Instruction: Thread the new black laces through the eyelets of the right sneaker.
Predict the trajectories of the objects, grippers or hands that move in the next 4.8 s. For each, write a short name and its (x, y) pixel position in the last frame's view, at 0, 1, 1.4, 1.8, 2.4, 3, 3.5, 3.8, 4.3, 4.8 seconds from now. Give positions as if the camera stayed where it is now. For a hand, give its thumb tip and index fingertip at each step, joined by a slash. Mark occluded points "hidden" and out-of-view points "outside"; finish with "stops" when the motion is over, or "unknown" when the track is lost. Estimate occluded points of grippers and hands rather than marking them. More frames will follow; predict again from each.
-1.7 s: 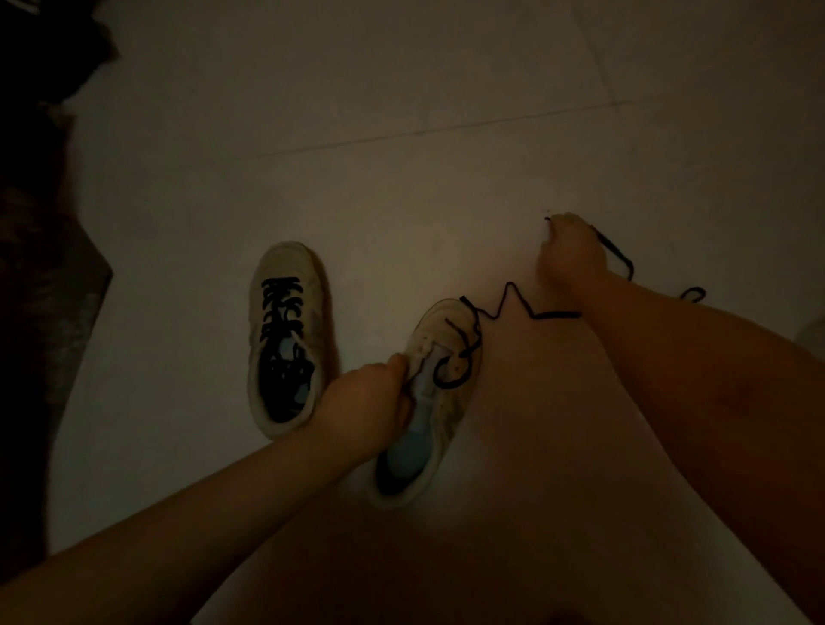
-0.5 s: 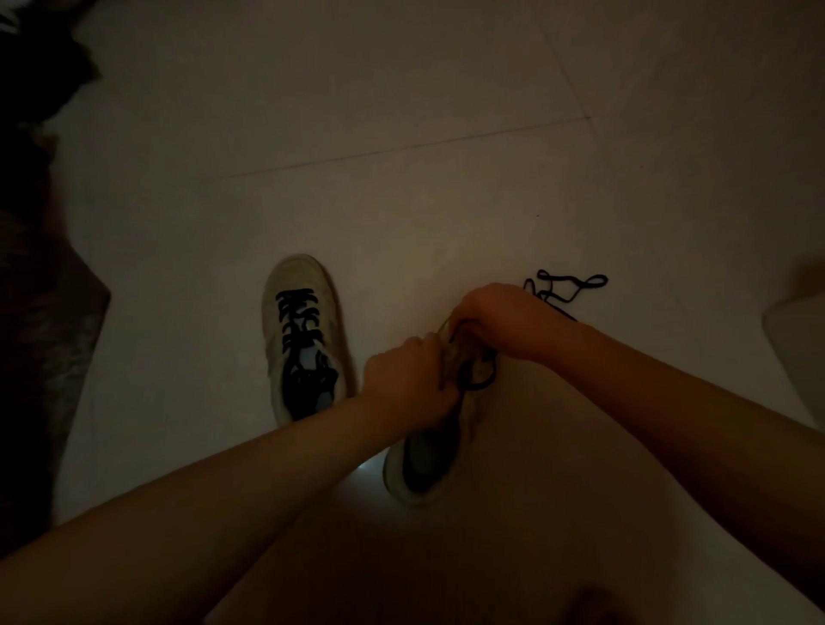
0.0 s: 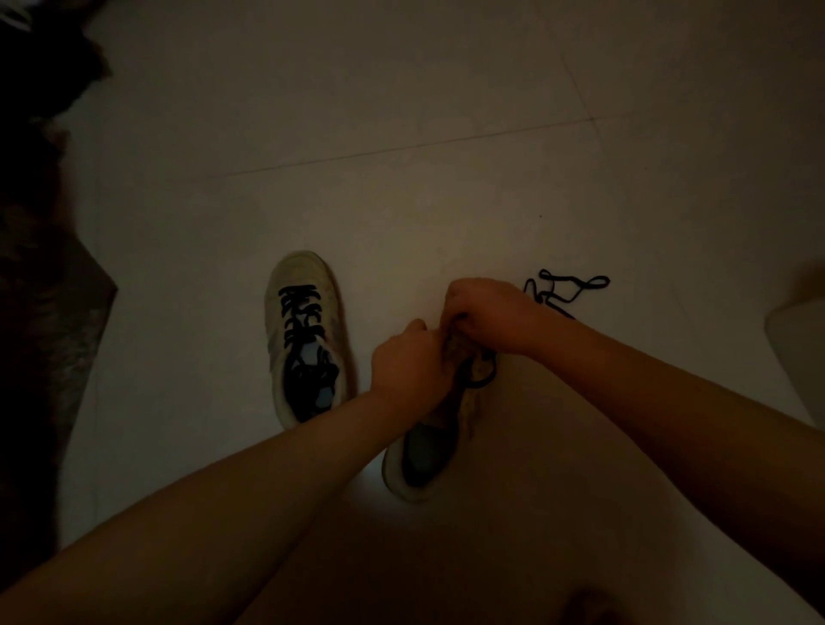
beige sneaker: (441, 410) (452, 400) (439, 394) (430, 372) (429, 372) (428, 376) (428, 376) (429, 376) (428, 377) (432, 384)
black shoelace: (547, 291) (535, 298) (533, 295) (482, 290) (482, 291) (478, 289) (484, 289) (493, 290) (497, 288) (471, 288)
left hand: (463, 341)/(441, 338) (442, 342)/(436, 344) (433, 332)/(429, 334) (410, 317)/(400, 325) (416, 322)/(410, 329) (419, 329)/(428, 314) (420, 308)/(424, 300) (422, 299)/(425, 282) (427, 309)/(421, 271) (452, 359)/(418, 327)
right hand: (448, 320)/(436, 319) (446, 340)/(444, 337) (455, 333)/(456, 343) (458, 384)/(458, 384) (441, 396)/(431, 374) (432, 310)/(430, 316) (425, 310)/(425, 317) (419, 303)/(412, 307) (418, 293)/(411, 304) (431, 292)/(413, 304)

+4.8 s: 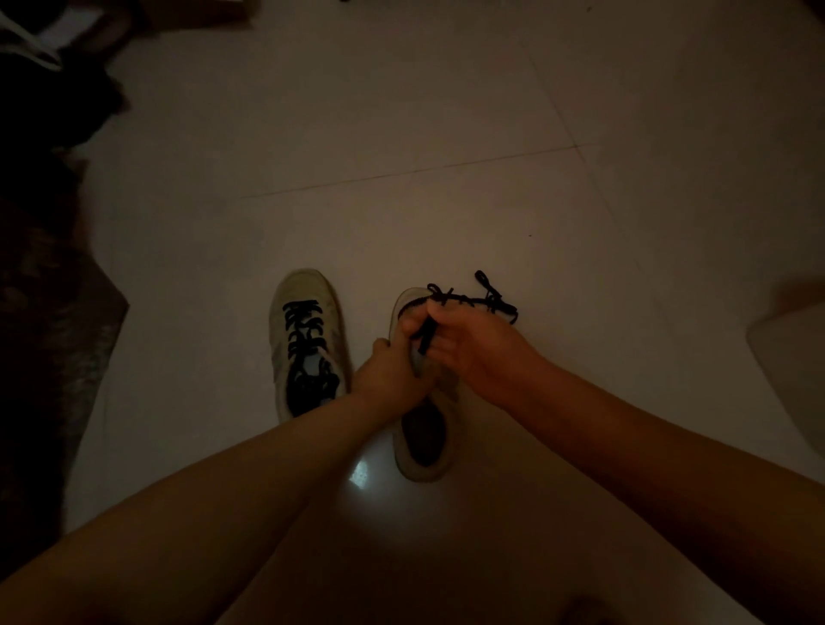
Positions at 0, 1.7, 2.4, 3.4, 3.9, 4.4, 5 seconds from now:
beige sneaker: (428, 393) (420, 391) (418, 404) (414, 365) (418, 387) (417, 373) (420, 388)
black shoelace: (462, 300) (422, 311) (402, 306) (406, 348) (403, 380) (382, 390) (458, 373)
left hand: (446, 368)/(415, 340) (427, 355)/(385, 327) (421, 359)/(395, 330) (402, 355)/(374, 313) (419, 361)/(388, 312) (394, 354)/(376, 310) (405, 326)/(407, 320)
right hand: (425, 304)/(409, 315) (439, 350)/(458, 375) (400, 360)/(401, 365) (382, 394)/(400, 413) (406, 346)/(403, 381) (376, 386)/(389, 428) (460, 337)/(460, 364)

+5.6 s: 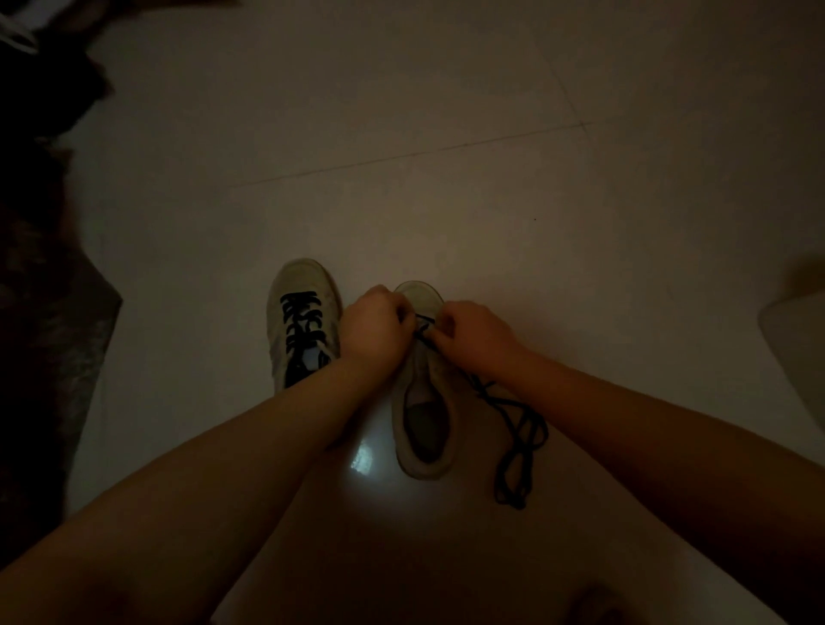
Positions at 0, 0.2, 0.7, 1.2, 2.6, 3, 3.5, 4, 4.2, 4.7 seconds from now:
beige sneaker: (424, 380) (423, 381) (422, 381) (426, 393) (426, 397) (426, 397) (425, 397) (428, 397) (433, 401) (427, 407)
black shoelace: (518, 432) (518, 433) (516, 439) (518, 440) (512, 416) (512, 418) (519, 440) (515, 424) (519, 436) (490, 322)
left hand: (408, 305)/(406, 308) (406, 307)/(405, 309) (420, 321)/(409, 320) (418, 348)/(406, 330) (414, 348)/(406, 323) (419, 345)/(414, 328) (413, 337)/(403, 319) (414, 342)/(412, 327) (426, 371)/(438, 357) (401, 287)/(398, 308)
right hand: (423, 327)/(440, 331) (420, 336)/(435, 335) (417, 325)/(418, 325) (419, 351)/(419, 353) (420, 324)/(423, 326) (415, 316)/(423, 317) (424, 342)/(434, 351) (470, 369)/(470, 357) (467, 394)/(463, 377) (506, 319)/(511, 349)

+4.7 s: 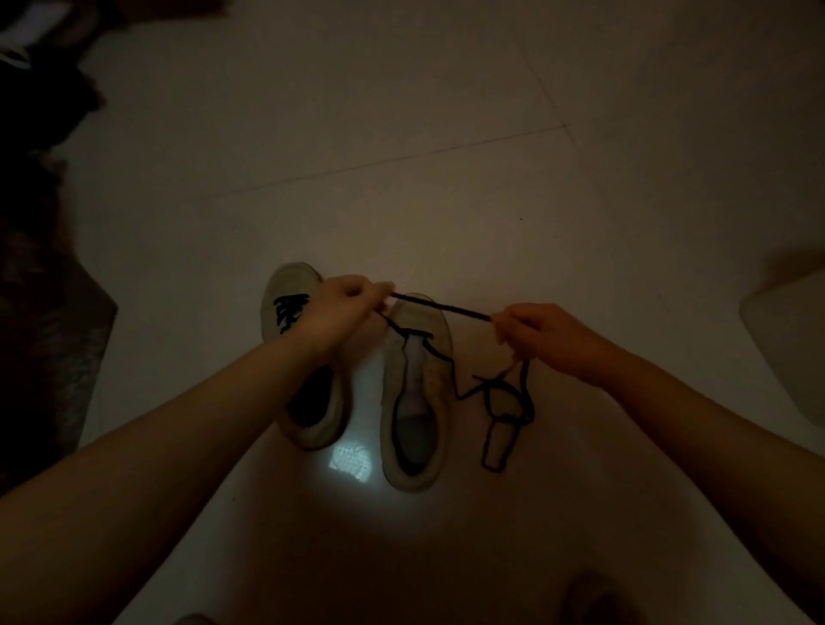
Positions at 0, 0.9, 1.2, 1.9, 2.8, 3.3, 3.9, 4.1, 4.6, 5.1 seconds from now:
black shoelace: (477, 317) (427, 296) (467, 333) (464, 298) (457, 308) (458, 311) (458, 315) (459, 320) (440, 324) (437, 331)
left hand: (390, 286)/(388, 306) (318, 272)/(320, 260) (480, 359)/(460, 382) (431, 317)/(423, 337) (415, 346)/(416, 343) (429, 346)/(427, 333) (419, 345)/(422, 340) (411, 342)/(409, 345) (391, 373)/(406, 381) (392, 354)/(391, 368)
right hand: (492, 313)/(498, 342) (485, 292)/(471, 320) (473, 257)/(463, 263) (463, 324)/(462, 298) (441, 336)/(437, 325) (437, 344)/(435, 338) (421, 347)/(432, 336) (427, 349)/(439, 342) (419, 347)/(433, 329) (418, 280)/(424, 285)

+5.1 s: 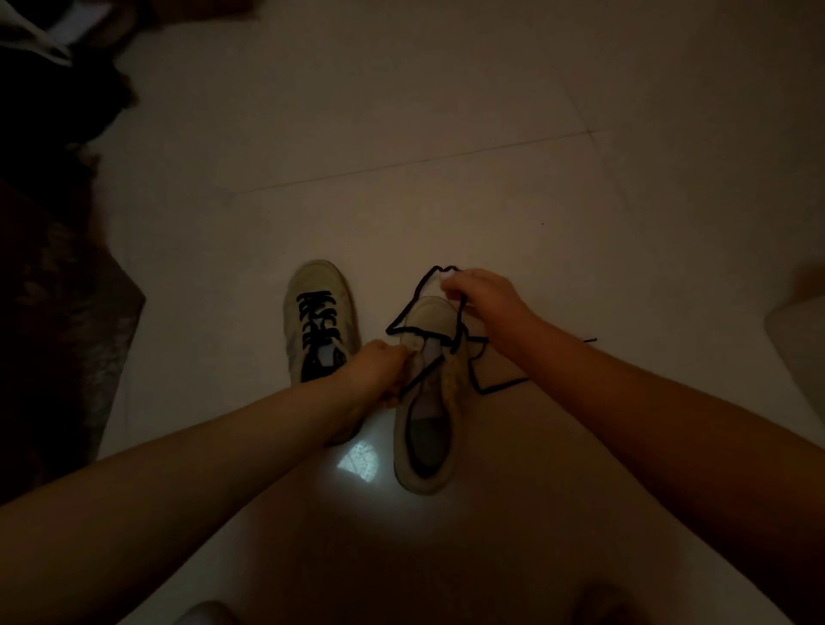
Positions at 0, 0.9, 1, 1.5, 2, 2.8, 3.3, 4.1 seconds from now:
beige sneaker: (429, 396) (430, 399) (431, 399) (482, 392) (456, 392) (460, 392) stops
black shoelace: (458, 332) (424, 342) (421, 342) (461, 335) (468, 329) (470, 340) (484, 342) (453, 339)
left hand: (412, 353)/(411, 368) (343, 348)/(342, 349) (308, 336)/(299, 341) (357, 344)/(332, 346) (456, 338)/(444, 320) (289, 248)/(285, 271) (470, 333)/(457, 324) (386, 314)/(363, 331)
right hand: (441, 281)/(447, 286) (438, 364)/(438, 313) (441, 364)/(441, 312) (488, 348)/(493, 321) (473, 345)/(474, 317) (484, 352)/(495, 319) (478, 349)/(494, 320) (475, 342)/(485, 347)

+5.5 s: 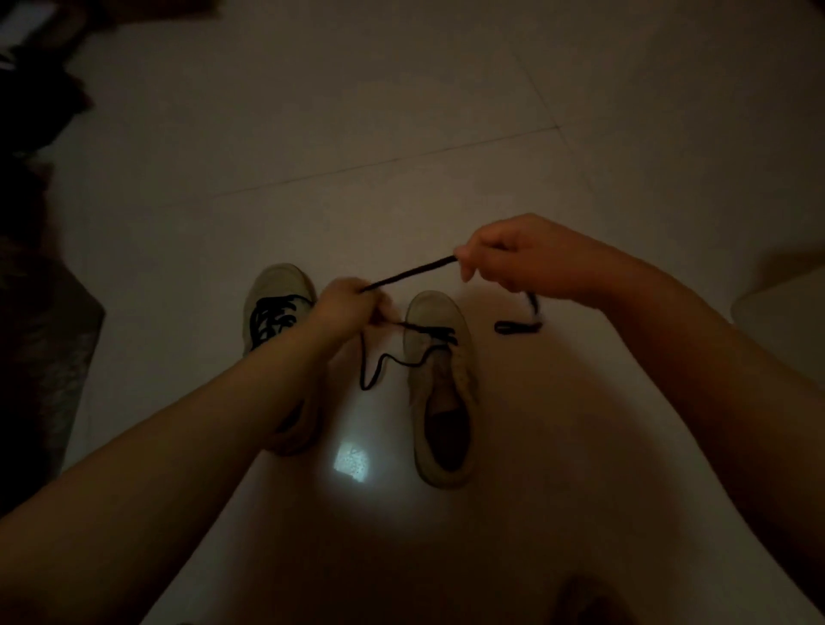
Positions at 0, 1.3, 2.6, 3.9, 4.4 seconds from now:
black shoelace: (410, 273) (386, 305) (399, 281) (400, 281) (404, 287)
left hand: (377, 292)/(387, 304) (369, 283)/(373, 300) (397, 331)/(395, 336) (419, 332)/(402, 340) (424, 331)/(406, 344)
right hand: (453, 246)/(460, 277) (426, 288)/(412, 316) (427, 344)/(423, 351) (437, 349)/(438, 367) (485, 325)/(480, 341)

